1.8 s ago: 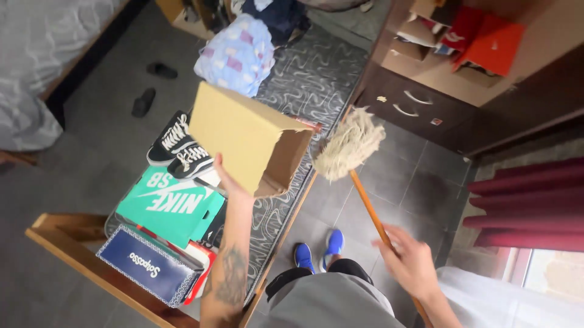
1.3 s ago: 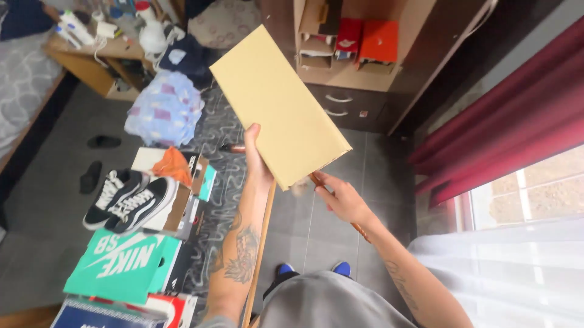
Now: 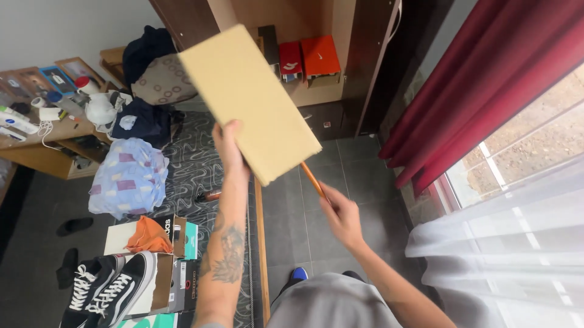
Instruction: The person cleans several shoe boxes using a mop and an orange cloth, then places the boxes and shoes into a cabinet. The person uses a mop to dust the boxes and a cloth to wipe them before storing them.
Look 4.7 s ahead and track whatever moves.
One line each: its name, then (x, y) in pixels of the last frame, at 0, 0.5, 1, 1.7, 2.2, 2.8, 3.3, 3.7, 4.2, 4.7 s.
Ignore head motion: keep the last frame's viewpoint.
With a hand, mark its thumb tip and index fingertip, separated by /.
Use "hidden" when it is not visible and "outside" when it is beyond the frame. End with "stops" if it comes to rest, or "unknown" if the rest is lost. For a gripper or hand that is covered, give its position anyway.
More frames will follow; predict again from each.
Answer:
plain tan cardboard box: (250, 104) (280, 108) (249, 91) (228, 94) (212, 101) (204, 158) (234, 183) (255, 180) (201, 183) (257, 181)
small mop with orange handle: (310, 176) (311, 187) (296, 185) (283, 183) (283, 173) (292, 196) (298, 216) (307, 210) (333, 186) (316, 208)
left hand: (238, 112)/(222, 113) (265, 121)/(251, 117) (236, 106)/(219, 104) (218, 108)/(197, 108) (208, 115)/(191, 116) (201, 167)/(199, 167) (222, 192)/(233, 187) (248, 190)/(251, 189) (202, 192)/(195, 198) (254, 194)/(240, 197)
right hand: (324, 202)/(321, 186) (318, 203)/(315, 201) (322, 221)/(319, 205) (338, 233)/(332, 219) (340, 213)/(340, 215) (349, 212)/(361, 217) (337, 230)/(348, 238) (306, 211)/(314, 214) (385, 231)/(395, 244) (317, 207)/(325, 214)

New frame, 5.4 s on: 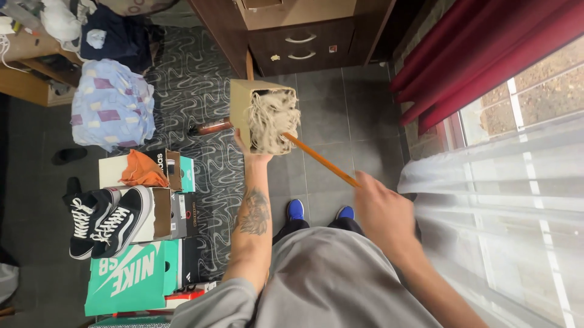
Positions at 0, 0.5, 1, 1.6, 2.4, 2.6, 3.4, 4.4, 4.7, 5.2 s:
plain tan cardboard box: (255, 114) (295, 110) (277, 121) (269, 108) (247, 115) (238, 119) (166, 190) (137, 271) (131, 272) (105, 270)
small mop with orange handle: (289, 137) (290, 138) (286, 147) (316, 127) (312, 150) (308, 149) (310, 149) (211, 168) stops
left hand: (234, 123)/(259, 114) (265, 129)/(284, 129) (254, 130)/(278, 122) (239, 109)/(255, 110) (239, 127)/(232, 141) (231, 132)/(231, 143) (161, 204)/(164, 208) (136, 285)/(134, 293) (120, 289)/(124, 295) (103, 280)/(110, 278)
right hand: (361, 193)/(358, 181) (284, 144)/(288, 140) (305, 162)/(303, 162) (354, 149)/(346, 149) (348, 156)/(340, 158) (342, 154)/(335, 155) (363, 152)/(353, 150) (207, 215)/(200, 205) (167, 224)/(172, 226) (156, 164)/(160, 160)

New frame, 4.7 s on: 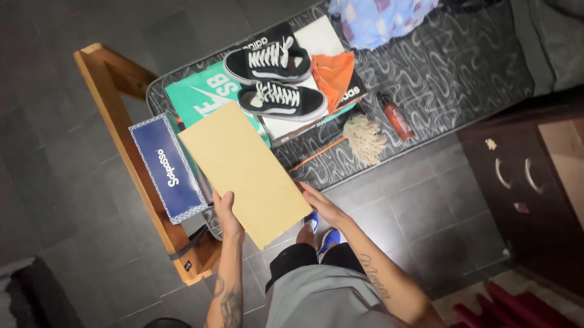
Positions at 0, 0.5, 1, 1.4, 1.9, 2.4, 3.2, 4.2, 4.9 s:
plain tan cardboard box: (245, 173) (245, 164) (272, 150) (315, 143) (400, 222) outside outside outside (518, 252)
orange cloth: (333, 77) (332, 81) (331, 80) (389, 99) (505, 223) outside outside outside outside
left hand: (231, 189)/(220, 179) (242, 185)/(236, 169) (272, 168)/(248, 161) (307, 167)/(274, 144) (389, 238)/(363, 178) outside/(543, 298) outside/(574, 279) outside/(559, 317) (475, 251)/(468, 231)
right hand: (306, 185)/(298, 179) (342, 97)/(345, 96) (342, 82)/(344, 79) (405, 102)/(419, 85) (504, 268)/(522, 238) outside outside outside outside

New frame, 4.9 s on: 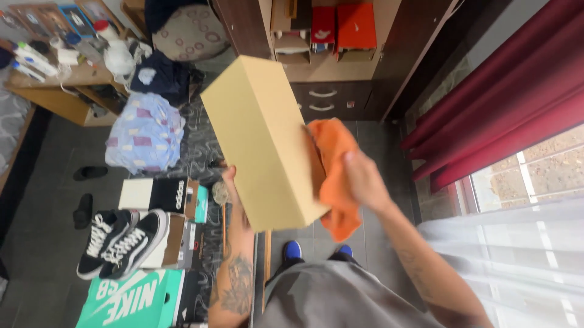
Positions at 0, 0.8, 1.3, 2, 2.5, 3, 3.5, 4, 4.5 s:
plain tan cardboard box: (265, 146) (295, 164) (269, 130) (314, 119) (328, 124) (303, 138) (273, 142) (261, 144) (274, 147)
orange cloth: (336, 175) (320, 78) (330, 166) (359, 155) (391, 143) (365, 158) (322, 179) (304, 149) (312, 138)
left hand: (242, 171)/(251, 166) (253, 164)/(260, 159) (254, 151)/(230, 130) (285, 161)/(271, 131) (300, 170)/(279, 137) (271, 162)/(285, 158) (253, 166)/(278, 160) (251, 167)/(266, 165) (255, 163)/(268, 161)
right hand: (346, 152)/(332, 155) (310, 91)/(316, 57) (323, 165)/(321, 160) (348, 139)/(341, 128) (382, 132)/(371, 115) (354, 171)/(352, 155) (332, 235)/(316, 200) (305, 179)/(293, 144) (307, 151)/(307, 116)

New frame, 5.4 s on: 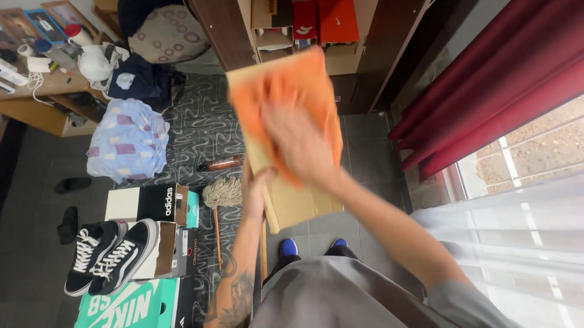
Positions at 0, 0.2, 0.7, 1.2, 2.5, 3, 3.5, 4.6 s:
plain tan cardboard box: (287, 146) (283, 151) (294, 157) (293, 177) (271, 181) (273, 178) (298, 190) (294, 165)
orange cloth: (287, 109) (306, 84) (337, 186) (325, 145) (325, 147) (330, 140) (357, 151) (360, 134)
left hand: (267, 166)/(251, 142) (269, 176)/(250, 148) (278, 189)/(234, 139) (293, 212)/(263, 153) (280, 202)/(263, 153) (296, 194)/(287, 152) (231, 189)/(237, 190) (250, 177)/(276, 172)
right hand: (280, 135)/(266, 114) (314, 87)/(312, 66) (344, 156)/(330, 136) (324, 163)/(308, 124) (317, 167)/(326, 129) (327, 166)/(328, 124) (364, 209)/(353, 145) (325, 155)/(319, 137)

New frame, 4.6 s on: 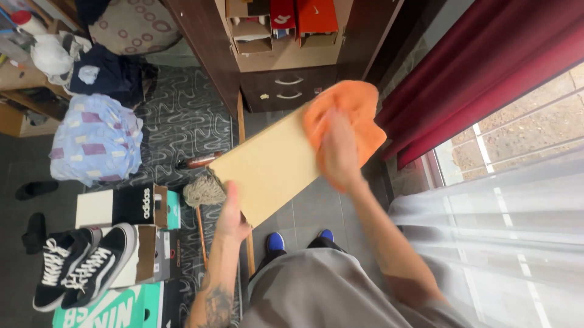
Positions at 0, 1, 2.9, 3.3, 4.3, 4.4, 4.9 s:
plain tan cardboard box: (278, 159) (285, 144) outside (104, 195) (278, 17) (282, 6) outside
orange cloth: (345, 126) (260, 172) outside (46, 312) hidden hidden hidden
left hand: (233, 173)/(260, 167) (219, 178)/(249, 169) outside (109, 247)/(99, 237) (268, 48)/(268, 48) (273, 34)/(275, 33) (281, 12)/(281, 11)
right hand: (310, 148)/(303, 130) (255, 209)/(244, 188) outside/(97, 327) (145, 222)/(152, 203) (305, 49)/(301, 62) (303, 33)/(297, 44) (297, 17)/(297, 18)

